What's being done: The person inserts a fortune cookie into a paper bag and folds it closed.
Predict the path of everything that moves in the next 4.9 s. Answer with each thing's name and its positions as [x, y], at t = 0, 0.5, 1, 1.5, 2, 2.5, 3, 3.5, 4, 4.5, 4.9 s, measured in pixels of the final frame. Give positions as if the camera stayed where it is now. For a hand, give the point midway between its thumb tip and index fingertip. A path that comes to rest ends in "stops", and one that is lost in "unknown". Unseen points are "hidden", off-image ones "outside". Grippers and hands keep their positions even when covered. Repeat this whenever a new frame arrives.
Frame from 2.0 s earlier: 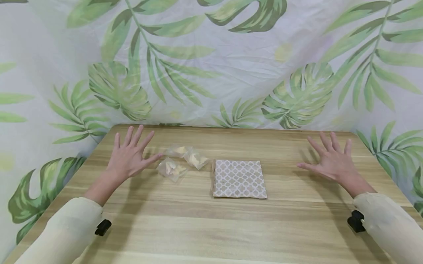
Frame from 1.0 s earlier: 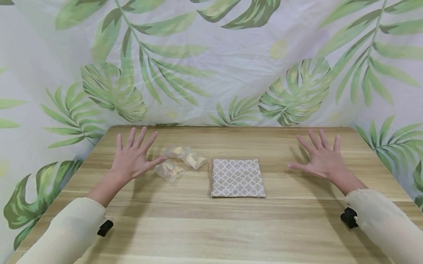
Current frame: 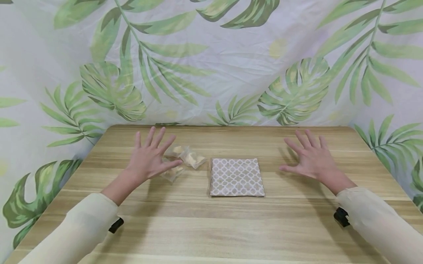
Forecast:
left hand: [170, 148] [183, 151] [197, 158] [205, 164] [208, 168] [207, 170] [201, 174] [204, 176] [206, 177] [205, 178] [209, 178]
right hand: [274, 153] [266, 154] [254, 159] [240, 163] [225, 169] [220, 173] [221, 175] stops

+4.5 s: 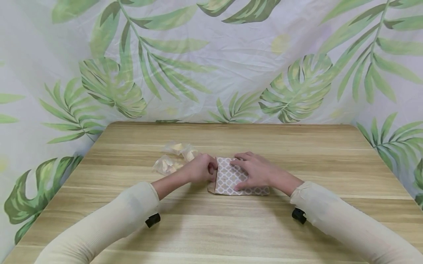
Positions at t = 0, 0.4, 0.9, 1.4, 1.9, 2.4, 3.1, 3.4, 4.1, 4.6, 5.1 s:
left hand: [205, 175] [210, 176] [212, 171] [209, 171] [210, 167] [211, 165] [212, 169] [212, 167] [213, 173] stops

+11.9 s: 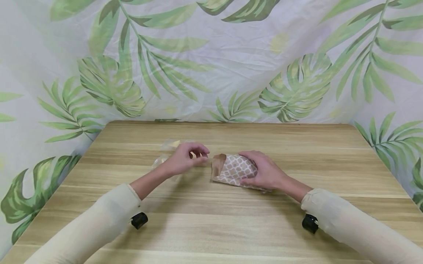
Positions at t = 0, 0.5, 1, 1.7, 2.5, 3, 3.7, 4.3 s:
wrapped fortune cookie: [191, 150] [191, 150] [192, 151] [192, 150] [196, 151] [202, 152] [207, 155] [212, 159]
left hand: [200, 156] [190, 150] [186, 149] [185, 150] [186, 151] [190, 153] [194, 156] [199, 160]

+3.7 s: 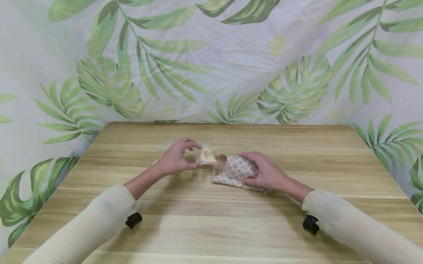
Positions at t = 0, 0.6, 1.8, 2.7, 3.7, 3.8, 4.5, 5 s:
wrapped fortune cookie: [206, 156] [211, 160] [210, 164] [211, 168] [213, 170] [214, 170] [217, 170] [217, 170]
left hand: [193, 157] [198, 162] [198, 165] [198, 169] [201, 171] [201, 171] [205, 171] [211, 173]

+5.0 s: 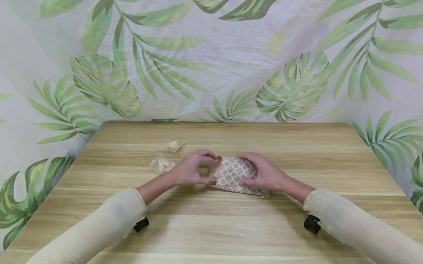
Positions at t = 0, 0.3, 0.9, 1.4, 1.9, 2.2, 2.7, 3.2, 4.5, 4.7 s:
left hand: [209, 172] [210, 173] [208, 168] [212, 169] [209, 168] [204, 167] [189, 162] [172, 158] [163, 161] [162, 160]

